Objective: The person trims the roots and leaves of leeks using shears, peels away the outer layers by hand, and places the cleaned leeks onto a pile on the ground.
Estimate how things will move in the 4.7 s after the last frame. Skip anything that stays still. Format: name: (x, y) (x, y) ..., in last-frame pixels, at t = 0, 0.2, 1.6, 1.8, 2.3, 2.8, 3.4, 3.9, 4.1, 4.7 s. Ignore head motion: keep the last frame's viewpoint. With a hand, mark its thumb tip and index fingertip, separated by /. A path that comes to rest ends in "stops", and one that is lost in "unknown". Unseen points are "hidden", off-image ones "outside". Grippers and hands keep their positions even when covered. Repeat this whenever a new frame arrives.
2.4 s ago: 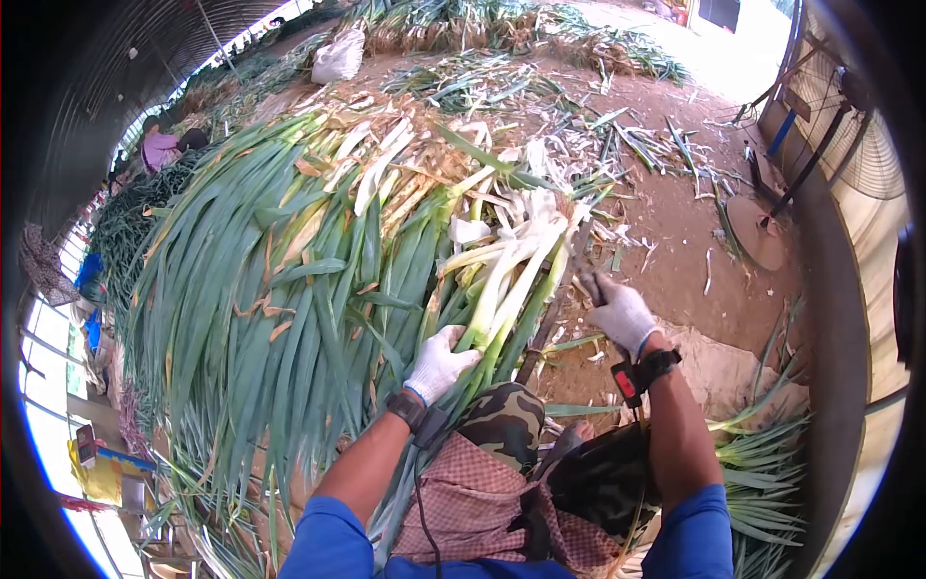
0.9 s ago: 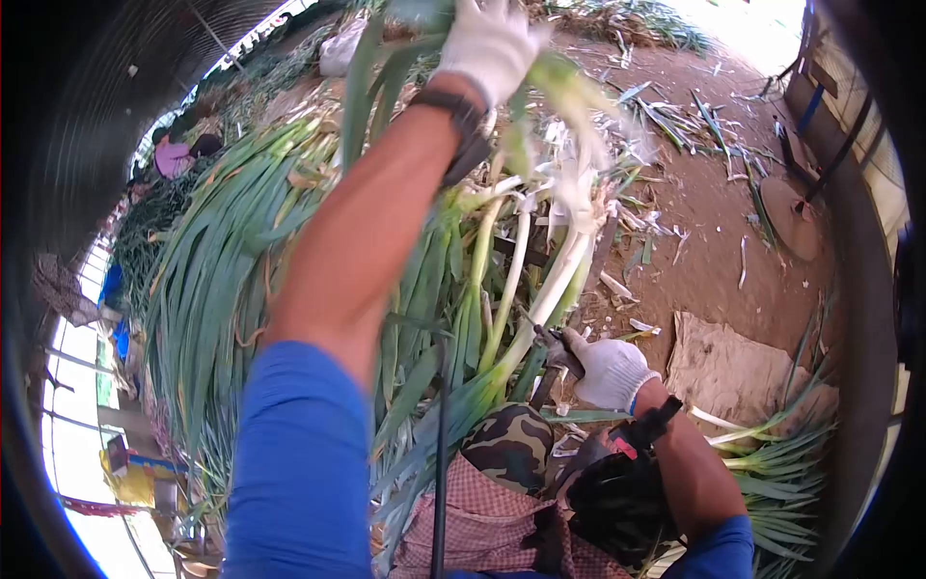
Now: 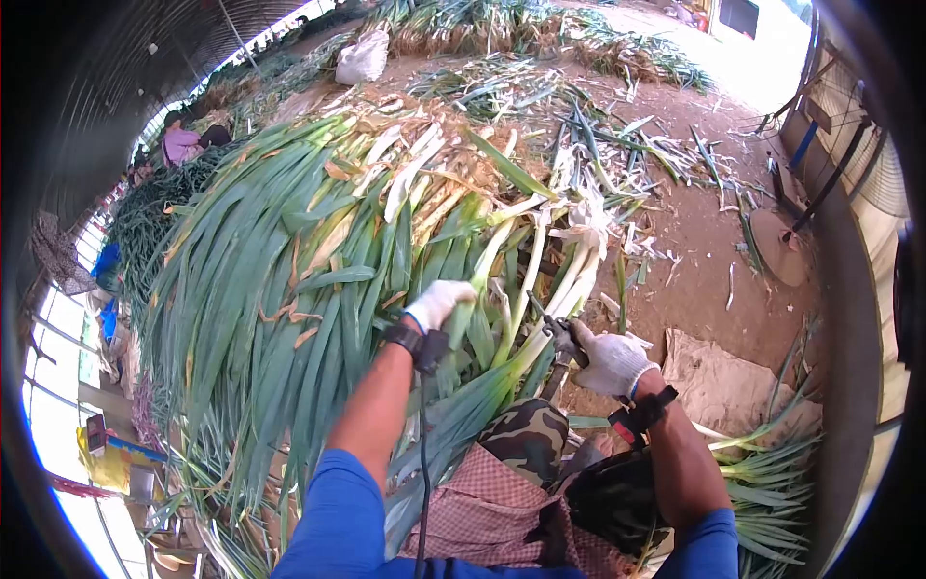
metal trimming shears: (561, 333) (560, 337) (525, 288) (511, 311) (526, 296) (530, 281) (550, 312) (555, 290) (552, 289) (556, 335)
slender leek with loose skin: (476, 282) (445, 293) (441, 341) (439, 340) (450, 347) (455, 351) (468, 364) (477, 376) (475, 381) (504, 340)
left hand: (470, 293)/(471, 298) (440, 279)/(459, 292) (445, 382)/(425, 368) (449, 381)/(425, 359) (459, 400)/(432, 364) (456, 415)/(435, 368) (453, 413)/(449, 375) (452, 416)/(458, 392) (450, 421)/(459, 400) (353, 250)/(341, 244)
right hand: (582, 375)/(579, 325) (578, 374)/(578, 328) (531, 318)/(541, 300) (525, 341)/(530, 312) (533, 324)/(539, 300) (532, 308)/(539, 293) (551, 351)/(552, 306) (554, 321)/(562, 299) (557, 320)/(567, 300) (574, 364)/(572, 322)

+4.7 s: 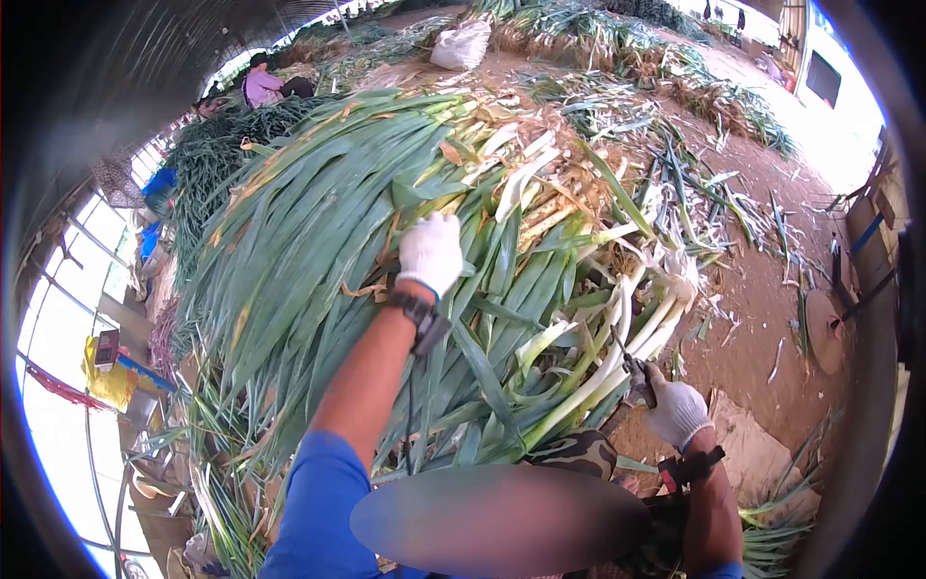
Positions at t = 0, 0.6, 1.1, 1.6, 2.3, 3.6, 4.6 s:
metal trimming shears: (638, 376) (632, 378) (635, 381) (627, 379) (632, 380) (638, 356) (560, 294)
leek with pale sheath: (506, 204) (506, 204) (524, 226) (505, 278) (546, 295) hidden hidden
thick green-necked leek: hidden hidden hidden hidden hidden (497, 312) (466, 348)
left hand: (457, 241)/(445, 231) (457, 263)/(449, 248) (462, 263)/(457, 257) (452, 323)/(429, 261) (478, 323)/(473, 300) (476, 343)/(479, 341) (471, 394)/(471, 362)
right hand: (649, 409)/(654, 368) (648, 413)/(651, 368) (649, 415)/(652, 369) (637, 408)/(645, 365) (640, 413)/(648, 367) (632, 423)/(651, 355) (565, 334)/(573, 308)

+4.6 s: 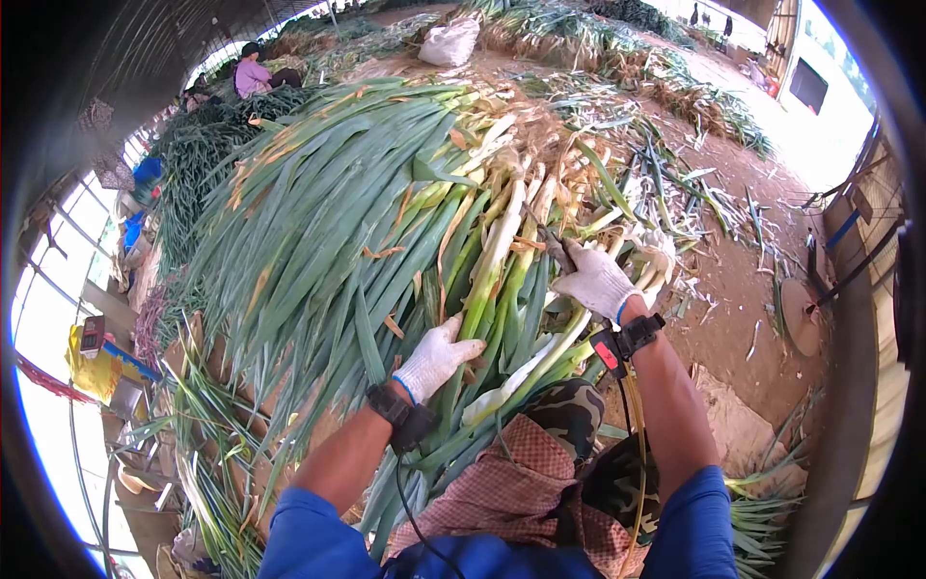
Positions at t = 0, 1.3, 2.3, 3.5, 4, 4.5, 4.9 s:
metal trimming shears: (558, 252) (637, 312) (585, 318) (530, 277) (536, 244) (652, 286) (610, 342)
thick green-necked leek: (483, 289) (606, 323) (605, 302) hidden hidden hidden hidden
long leafy leek: hidden (491, 266) (469, 256) (442, 305) (426, 304) (550, 309) (577, 313)
left hand: (481, 342)/(477, 317) (589, 342)/(585, 321) (471, 280)/(453, 272) (442, 340)/(438, 321) (425, 350)/(427, 325) (536, 350)/(532, 314) (537, 327)/(520, 321)
right hand: (564, 285)/(569, 266) (638, 354)/(650, 307) (595, 366)/(603, 305) (543, 319)/(544, 266) (545, 281)/(551, 235) (640, 329)/(660, 282) (623, 375)/(624, 325)

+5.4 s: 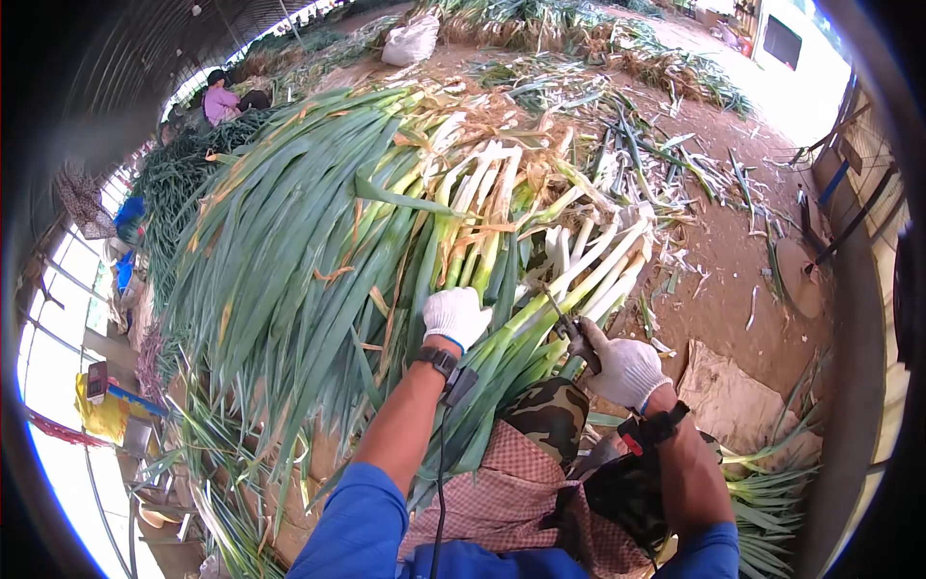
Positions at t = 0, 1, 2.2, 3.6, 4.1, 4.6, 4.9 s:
metal trimming shears: (576, 339) (564, 346) (576, 264) (586, 316) (519, 345) (505, 328) (507, 281)
straight white-stemmed leek: (482, 271) (450, 277) (483, 285) (539, 302) (539, 302) (539, 302) hidden
long leafy leek: hidden hidden (440, 248) (428, 257) (432, 271) (430, 284) (430, 292)
left hand: (491, 312)/(467, 308) (455, 306)/(441, 292) (485, 322)/(470, 281) (452, 303)/(436, 298) (430, 304)/(423, 303) (428, 319)/(411, 317) (429, 323)/(412, 318)
right hand: (593, 377)/(592, 321) (573, 391)/(577, 316) (587, 304)/(595, 246) (601, 354)/(600, 295) (545, 390)/(538, 315) (531, 367)/(517, 303) (523, 322)/(518, 265)

